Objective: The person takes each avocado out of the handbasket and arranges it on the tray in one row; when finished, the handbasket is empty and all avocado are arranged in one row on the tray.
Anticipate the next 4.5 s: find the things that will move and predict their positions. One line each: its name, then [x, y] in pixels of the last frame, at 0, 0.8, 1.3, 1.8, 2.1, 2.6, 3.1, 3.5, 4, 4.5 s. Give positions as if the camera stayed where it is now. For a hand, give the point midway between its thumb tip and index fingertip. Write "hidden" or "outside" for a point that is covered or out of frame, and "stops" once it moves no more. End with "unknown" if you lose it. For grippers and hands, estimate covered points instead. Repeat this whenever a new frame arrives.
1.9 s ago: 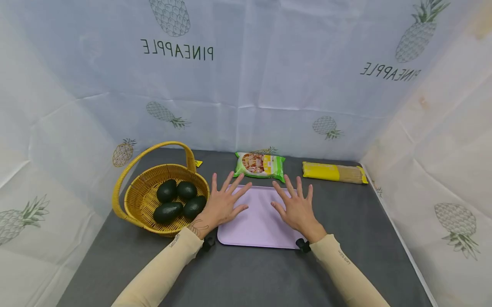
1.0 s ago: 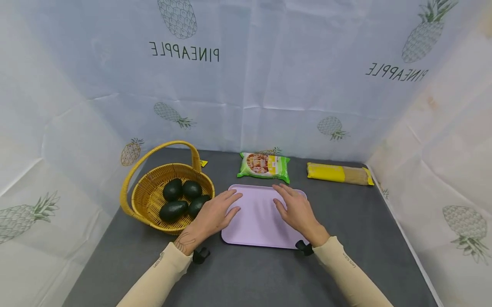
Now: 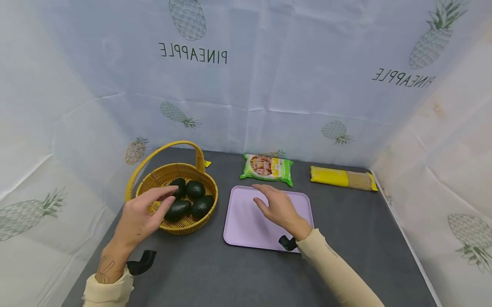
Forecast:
left hand: [171, 196] [129, 182] stops
right hand: [253, 194] [218, 189] [193, 190] [186, 193] [185, 191] [184, 191] [183, 191] [184, 188] [188, 186] [190, 183]

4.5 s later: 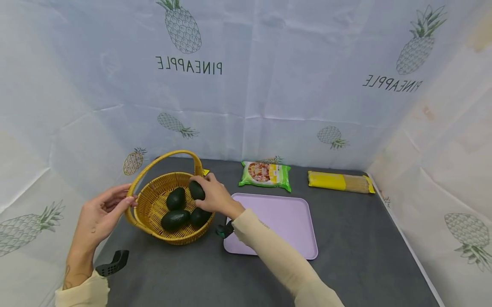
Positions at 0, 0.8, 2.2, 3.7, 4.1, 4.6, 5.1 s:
dark green avocado: [198, 190] [227, 185] [237, 208] stops
right hand: [189, 191] [220, 184] [232, 207] [232, 206] [231, 200] [209, 189] [189, 183]

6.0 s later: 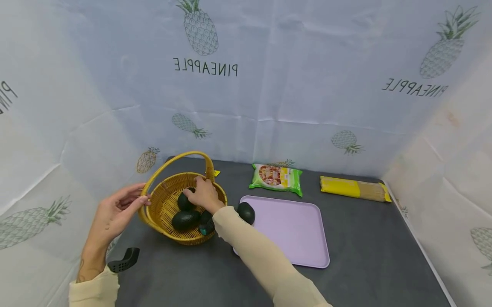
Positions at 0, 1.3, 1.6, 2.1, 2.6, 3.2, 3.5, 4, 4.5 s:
dark green avocado: [186, 200] [185, 198] [185, 198] [186, 196] [189, 195] [190, 191] [194, 191] [206, 186] [225, 186]
right hand: [187, 186] [178, 198] [177, 199] [181, 197] [183, 195] [185, 189] [189, 187] [202, 181] [222, 181]

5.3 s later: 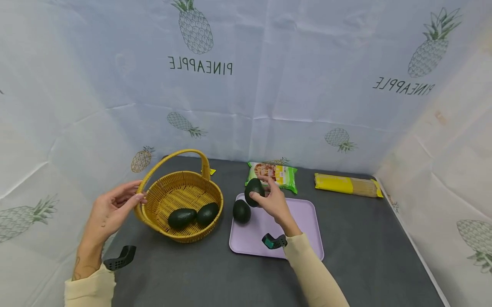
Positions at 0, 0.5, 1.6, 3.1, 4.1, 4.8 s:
dark green avocado: [254, 192] [263, 205] [260, 215] stops
dark green avocado: [208, 214] [208, 214] [208, 214] [208, 214] [197, 213] [198, 211]
right hand: [253, 187] [261, 200] [258, 211] [198, 199] [194, 212] [191, 214]

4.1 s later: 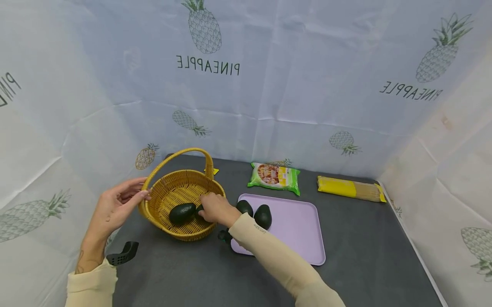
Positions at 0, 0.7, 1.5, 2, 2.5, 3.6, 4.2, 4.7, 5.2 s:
dark green avocado: [201, 212] [201, 211] [200, 209] [199, 210] [202, 206] [237, 189] [262, 192] [277, 196] [286, 212]
right hand: [198, 211] [194, 213] [192, 211] [193, 213] [194, 208] [229, 187] [258, 188] [273, 192] [283, 208]

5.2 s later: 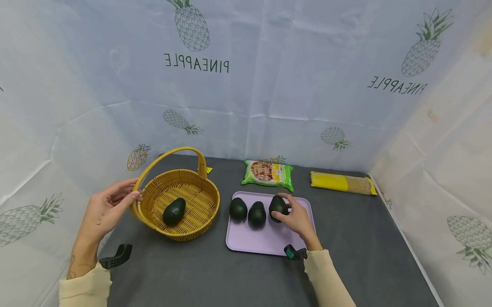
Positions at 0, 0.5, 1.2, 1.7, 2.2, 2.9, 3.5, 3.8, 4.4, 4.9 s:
dark green avocado: [278, 208] [277, 214] [276, 216] stops
right hand: [275, 205] [275, 212] [272, 214] [273, 214] [275, 214] [249, 194] [188, 198] [173, 203] [168, 209] [166, 212]

